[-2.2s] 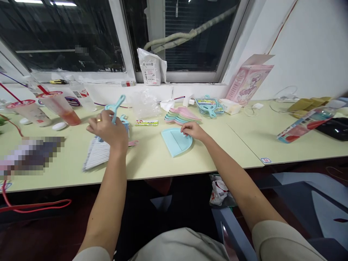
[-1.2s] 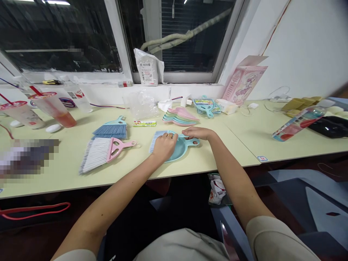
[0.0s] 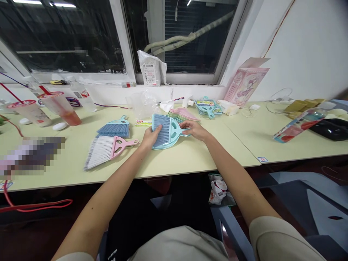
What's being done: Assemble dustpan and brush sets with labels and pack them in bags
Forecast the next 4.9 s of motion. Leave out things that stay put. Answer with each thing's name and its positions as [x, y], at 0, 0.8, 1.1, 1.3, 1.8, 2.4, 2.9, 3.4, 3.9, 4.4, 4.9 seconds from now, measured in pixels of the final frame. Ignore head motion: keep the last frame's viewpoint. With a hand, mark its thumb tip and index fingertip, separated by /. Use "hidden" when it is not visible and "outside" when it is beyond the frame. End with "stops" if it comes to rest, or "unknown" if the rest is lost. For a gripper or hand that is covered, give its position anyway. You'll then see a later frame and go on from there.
light blue hand brush: [167, 131] [167, 131] [168, 134] [168, 134] [166, 134] [167, 134] [167, 134] [166, 135] [165, 133] [166, 133] [168, 139]
right hand: [182, 135]/[180, 127] [181, 130]/[182, 129] [181, 130]/[182, 129] [181, 130]/[181, 129] [181, 133]/[179, 130] [180, 133]/[181, 130] [179, 132]/[182, 131] [178, 131]/[179, 132] [179, 133]/[180, 133] [177, 132]/[183, 132] [179, 134]/[181, 135]

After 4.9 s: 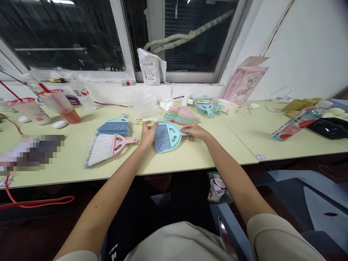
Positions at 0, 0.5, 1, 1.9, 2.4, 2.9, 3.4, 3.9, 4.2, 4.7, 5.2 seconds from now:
light blue dustpan: [169, 137] [172, 141] [173, 140] [173, 140] [174, 140] [178, 138] stops
light blue hand brush: [167, 137] [171, 139] [172, 138] [172, 139] [172, 138] [177, 135] stops
yellow paper label: [145, 120] [145, 120] [145, 120] [148, 121] [149, 120] [161, 127] [177, 135] [178, 136] [178, 136] stops
left hand: [157, 124]/[152, 122] [165, 135]/[165, 131] [155, 128]/[157, 123] [155, 125]/[156, 125] [155, 123]/[157, 125] unknown
right hand: [179, 132]/[181, 134] [180, 132]/[185, 136] stops

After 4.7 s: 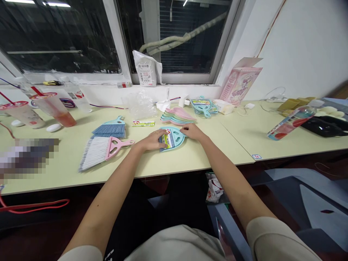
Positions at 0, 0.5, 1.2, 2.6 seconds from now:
light blue dustpan: [173, 140] [173, 139] [172, 140] [190, 125]
light blue hand brush: [173, 138] [172, 138] [171, 139] [189, 125]
yellow paper label: [169, 138] [168, 138] [166, 139] [187, 125]
left hand: [168, 146]/[169, 134] [164, 133]/[164, 128] [126, 105]/[125, 108] [146, 146]/[149, 138]
right hand: [181, 131]/[184, 134] [180, 130]/[183, 134] [180, 131]/[183, 134] [200, 122]/[201, 126]

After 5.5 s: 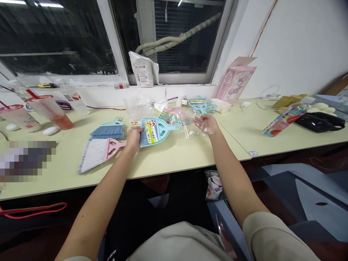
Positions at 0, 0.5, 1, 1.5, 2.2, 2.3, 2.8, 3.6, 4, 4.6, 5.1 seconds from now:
light blue dustpan: [156, 133] [158, 132] [161, 132] [165, 133] [165, 130] [166, 129] [167, 131] [170, 136] [170, 141] [170, 144] [168, 147]
light blue hand brush: [154, 132] [157, 131] [160, 131] [163, 133] [164, 131] [165, 131] [166, 131] [169, 135] [169, 141] [169, 143] [167, 145]
yellow paper label: [152, 131] [154, 131] [157, 132] [160, 133] [161, 131] [162, 130] [163, 131] [165, 136] [164, 141] stops
clear plastic bag: [189, 124] [184, 128] [177, 130] [175, 132] [172, 130] [173, 130] [171, 132] [170, 137] [170, 142] [170, 144] [168, 146]
left hand: [146, 128]/[145, 127] [148, 128]/[147, 127] [152, 130]/[151, 128] [155, 131]/[155, 130] [156, 128]/[153, 130] [156, 127]/[153, 129] [155, 130]/[155, 130] [153, 133]/[148, 130] [159, 137]/[156, 138] [156, 139]/[156, 141] [159, 136]/[159, 137]
right hand: [201, 117]/[204, 117] [193, 118]/[194, 119] [187, 119]/[185, 120] [182, 123]/[180, 122] [183, 123]/[181, 121] [183, 123]/[181, 121] [182, 122]/[181, 121] [183, 126]/[184, 129] [180, 136]/[184, 136] [185, 147]/[189, 149] [169, 134]/[169, 126]

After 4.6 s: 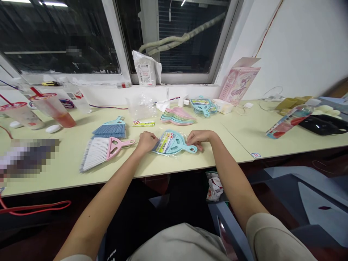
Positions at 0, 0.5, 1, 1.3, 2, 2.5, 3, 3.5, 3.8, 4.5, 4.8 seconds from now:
left hand: [157, 139]/[157, 141] [160, 136]/[161, 137] [159, 136]/[160, 138] [161, 136]/[161, 138] [155, 138]/[156, 137] [155, 141]/[163, 142] [156, 142]/[167, 141] [157, 141]/[169, 141] [156, 141]/[169, 141] [156, 140]/[160, 143] [153, 140]/[159, 141]
right hand: [187, 147]/[191, 149] [171, 134]/[171, 126] [172, 135]/[172, 131] [173, 134]/[171, 131] [179, 133]/[178, 132] [181, 134]/[178, 137] [181, 134]/[171, 133] [175, 135]/[174, 139] [172, 137]/[167, 140] [179, 133]/[176, 138] [181, 134]/[178, 137]

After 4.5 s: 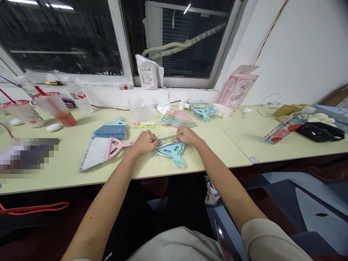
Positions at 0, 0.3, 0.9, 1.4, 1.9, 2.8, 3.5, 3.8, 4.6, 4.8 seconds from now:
light blue dustpan: [171, 149] [171, 149] [170, 149] [170, 149] [170, 148] [172, 146] [200, 139] stops
light blue hand brush: [170, 147] [170, 147] [170, 147] [170, 148] [169, 147] [170, 145] [199, 139] [199, 140] [193, 138] [193, 138]
yellow paper label: [168, 143] [168, 143] [168, 142] [167, 142] [167, 141] [168, 143] [199, 139] [199, 139] hidden hidden
clear plastic bag: [170, 148] [170, 148] [170, 148] [170, 148] [169, 147] [170, 146] [200, 139] [200, 139] [196, 138] [196, 138]
left hand: [156, 141]/[161, 145] [154, 142]/[160, 143] [154, 139]/[154, 137] [153, 140]/[156, 138] [153, 140]/[157, 139] [154, 137]/[154, 143] stops
right hand: [179, 136]/[177, 140] [181, 137]/[178, 139] [179, 136]/[181, 136] [181, 136]/[178, 134] [180, 135]/[176, 133] [171, 154]/[173, 143] [210, 143]/[207, 141] [211, 138]/[207, 138] [168, 113]/[169, 115] [171, 109]/[171, 112]

